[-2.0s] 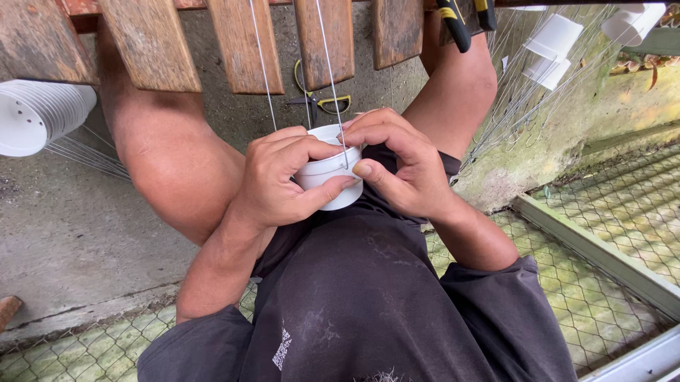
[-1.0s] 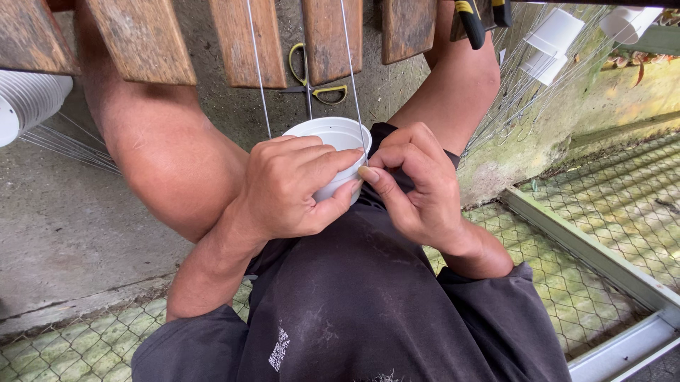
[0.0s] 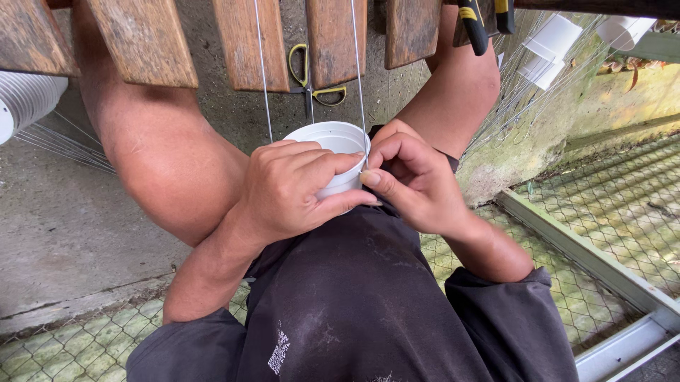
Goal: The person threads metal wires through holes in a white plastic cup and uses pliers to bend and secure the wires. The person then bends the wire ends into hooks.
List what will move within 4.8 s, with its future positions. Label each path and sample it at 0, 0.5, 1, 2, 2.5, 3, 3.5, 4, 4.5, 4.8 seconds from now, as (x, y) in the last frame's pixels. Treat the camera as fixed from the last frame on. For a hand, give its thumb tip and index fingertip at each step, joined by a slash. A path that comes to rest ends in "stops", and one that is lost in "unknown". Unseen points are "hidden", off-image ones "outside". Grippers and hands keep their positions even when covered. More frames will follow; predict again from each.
white plastic cup: (330, 159) (332, 158) (331, 154) (319, 172) (305, 185) (307, 189) (307, 172) (338, 182) (358, 195) (362, 200)
thin metal wire: (263, 70) (264, 78) (266, 74) (259, 70) (243, 84) (244, 88) (247, 76) (272, 107) (308, 97) (320, 105)
thin metal wire: (359, 81) (354, 89) (356, 87) (348, 84) (331, 94) (329, 99) (328, 92) (433, 122) (518, 127) (524, 130)
left hand: (373, 202)/(354, 162) (369, 199)/(363, 164) (364, 194)/(359, 168) (352, 213)/(344, 186) (344, 231)/(321, 197) (345, 239)/(319, 202) (336, 211)/(263, 133) (387, 220)/(266, 143) (408, 221)/(275, 152) (405, 221)/(276, 171)
right hand: (366, 174)/(368, 168) (366, 172)/(376, 172) (363, 175)/(373, 170) (353, 199)/(354, 166) (343, 209)/(338, 180) (346, 214)/(340, 187) (338, 202)/(341, 182) (379, 237)/(383, 217) (399, 231)/(431, 225) (402, 230)/(431, 224)

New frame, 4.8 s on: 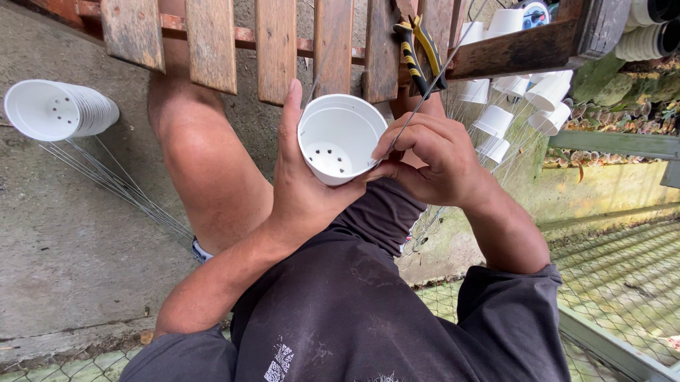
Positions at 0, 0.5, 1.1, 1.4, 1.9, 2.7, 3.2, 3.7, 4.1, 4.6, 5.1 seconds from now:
white plastic cup: (342, 139) (342, 136) (326, 149) (315, 150) (334, 180) (342, 214) (333, 188) (332, 194) (340, 190) stops
thin metal wire: (320, 66) (327, 50) (296, 28) (285, 24) (337, 53) (352, 109) (338, 84) (369, 100) (382, 99) (378, 100) (376, 102)
thin metal wire: (433, 83) (457, 85) (344, 69) (314, 67) (317, 76) (247, 139) (238, 111) (246, 114) (264, 110) (263, 116) (267, 121)
thin metal wire: hidden hidden hidden (409, 29) (427, 55) (435, 138) (431, 121) (437, 145) stops
left hand: (374, 175)/(291, 91) (368, 177)/(295, 84) (346, 188)/(302, 92) (332, 194)/(298, 92) (324, 212)/(337, 111) (278, 258)/(374, 117) (290, 231)/(339, 129) (244, 202)/(358, 140) (275, 197)/(357, 122) (261, 193)/(359, 127) (268, 202)/(358, 145)
right hand: (371, 175)/(388, 155) (369, 177)/(377, 157) (377, 71)/(376, 36) (404, 97)/(390, 68) (402, 156)/(406, 118) (434, 199)/(434, 172) (430, 190)/(427, 178) (436, 216)/(442, 210) (432, 219)/(434, 214) (431, 218)/(434, 218) (425, 213)/(431, 212)

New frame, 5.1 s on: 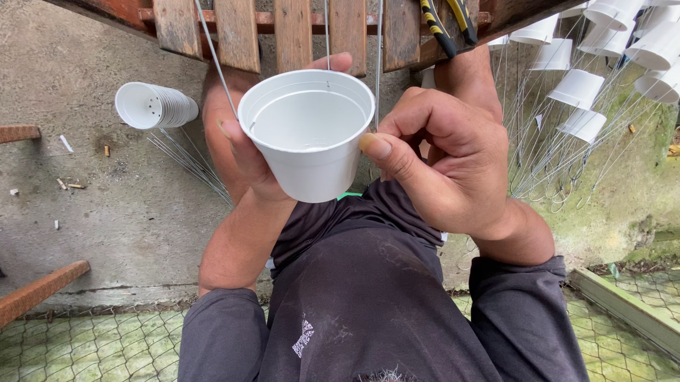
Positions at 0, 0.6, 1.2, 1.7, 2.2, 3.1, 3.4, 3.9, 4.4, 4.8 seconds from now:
white plastic cup: (307, 134) (314, 145) (313, 154) (311, 152) (306, 146) (310, 156) (314, 160) (318, 159) (323, 121) (337, 108)
thin metal wire: (326, 38) (342, 44) (355, 57) (354, 53) (331, 47) (337, 51) (342, 54) (349, 42) outside outside
thin metal wire: (216, 60) (243, 60) (251, 65) (246, 58) (238, 57) (262, 64) (273, 69) (275, 59) (252, 39) (306, 35)
thin metal wire: (378, 66) (385, 74) (385, 80) (378, 73) (375, 67) (386, 74) (392, 77) (416, 66) (391, 8) outside
left hand: (224, 137)/(322, 89) (237, 130)/(334, 91) (242, 127)/(348, 105) (236, 124)/(344, 111) (235, 125)/(325, 105) (257, 139)/(340, 104) (263, 146)/(339, 109) (264, 149)/(345, 104) (298, 177)/(316, 50) (313, 167)/(317, 46)
right hand: (371, 146)/(383, 148) (366, 170)/(377, 148) (374, 172)/(351, 148) (374, 161)/(378, 148) (363, 151)/(372, 148) (363, 174)/(350, 145) (368, 182)/(352, 167) (363, 174)/(356, 149) (343, 188)/(383, 93) (339, 168)/(399, 79)

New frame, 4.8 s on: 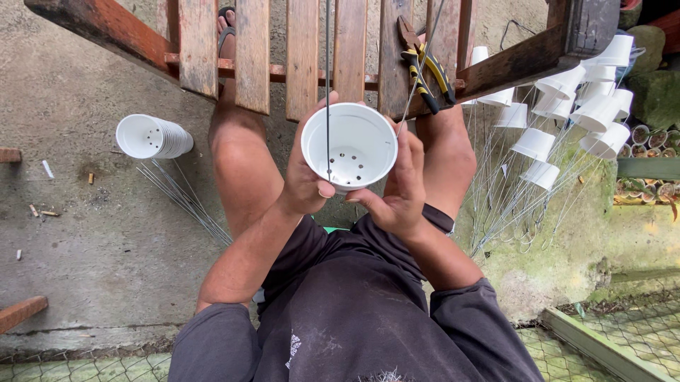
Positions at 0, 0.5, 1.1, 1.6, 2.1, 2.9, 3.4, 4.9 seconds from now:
white plastic cup: (348, 146) (353, 149) (356, 142) (371, 129) (354, 117) (351, 122) (346, 120) (353, 135)
thin metal wire: (321, 53) (339, 57) (343, 56) (389, 37) (387, 40) (385, 45) (484, 51) (480, 78)
thin metal wire: (327, 87) (385, 102) (410, 99) (460, 92) (478, 96) (508, 103) (490, 171) (482, 183)
thin metal wire: (423, 62) (448, 73) (451, 72) (483, 74) (481, 74) (479, 74) (507, 79) (497, 103)
pliers with yellow and black handles: (422, 65) (422, 65) (422, 65) (422, 65) (422, 65) (425, 52) (427, 67) (405, 89)
left hand: (329, 195)/(333, 96) (349, 204)/(333, 101) (352, 200)/(337, 99) (363, 185)/(347, 88) (336, 159)/(343, 77) (352, 178)/(328, 87) (357, 183)/(321, 82) (359, 196)/(333, 97)
right hand: (345, 199)/(402, 126) (353, 194)/(398, 133) (355, 186)/(400, 124) (362, 172)/(417, 117) (345, 167)/(405, 106) (423, 69)/(444, 49) (414, 84)/(410, 70) (408, 84)/(390, 64)

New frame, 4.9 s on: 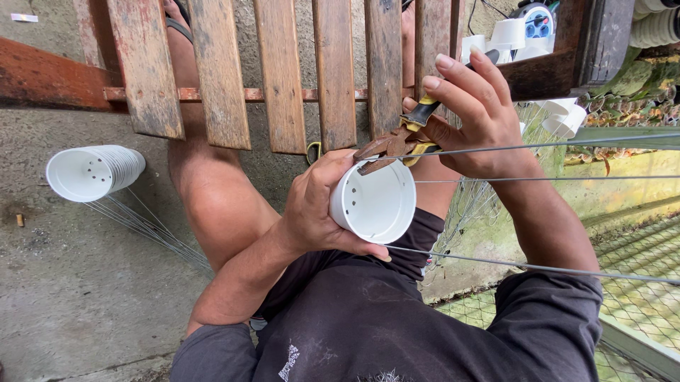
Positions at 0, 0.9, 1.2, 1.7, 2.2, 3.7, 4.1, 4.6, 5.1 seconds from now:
thin metal wire: (521, 146) (518, 132) (518, 117) (520, 121) (524, 126) (523, 152) (525, 133) (527, 139) (528, 160)
thin metal wire: (531, 266) (531, 247) (531, 241) (532, 243) (533, 248) (529, 283) (530, 270) (532, 269) (533, 282)
thin metal wire: (542, 178) (544, 164) (545, 155) (546, 156) (550, 162) (546, 191) (548, 185) (550, 190) (551, 205)
pliers with yellow and black handles: (414, 127) (410, 129) (408, 127) (407, 128) (409, 129) (416, 137) (416, 131) (418, 133) (416, 142)
right hand: (418, 121)/(402, 106) (425, 115)/(403, 97) (421, 118)/(403, 100) (414, 118)/(401, 102) (415, 122)/(404, 102) (430, 125)/(416, 112) (428, 132)/(423, 120) (426, 128)/(417, 104) (429, 130)/(415, 107)

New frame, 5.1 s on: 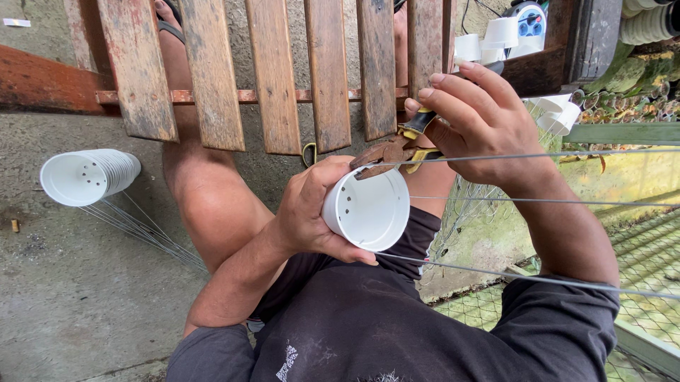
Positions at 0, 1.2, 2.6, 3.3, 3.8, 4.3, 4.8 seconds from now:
white plastic cup: (367, 208) (368, 218) (369, 222) (370, 222) (369, 217) (367, 200) (369, 201)
thin metal wire: (518, 156) (524, 199) (526, 221) (527, 218) (527, 213) (519, 122) (517, 123)
thin metal wire: (526, 278) (524, 317) (516, 330) (520, 330) (524, 323) (526, 259) (524, 250)
thin metal wire: (542, 201) (538, 232) (539, 244) (541, 244) (541, 238) (546, 193) (544, 191)
pliers with yellow and black handles: (409, 140) (413, 150) (416, 155) (417, 154) (414, 150) (469, 87) (441, 92)
left hand: (372, 266)/(351, 172) (373, 281)/(356, 184) (373, 285)/(360, 187) (373, 284)/(359, 186) (372, 279)/(358, 179) (367, 257)/(352, 151) (370, 255)/(356, 151)
right hand: (421, 129)/(407, 106) (422, 132)/(409, 115) (422, 140)/(424, 121) (418, 152)/(429, 126) (423, 128)/(412, 110) (413, 139)/(416, 118) (390, 159)/(395, 143)

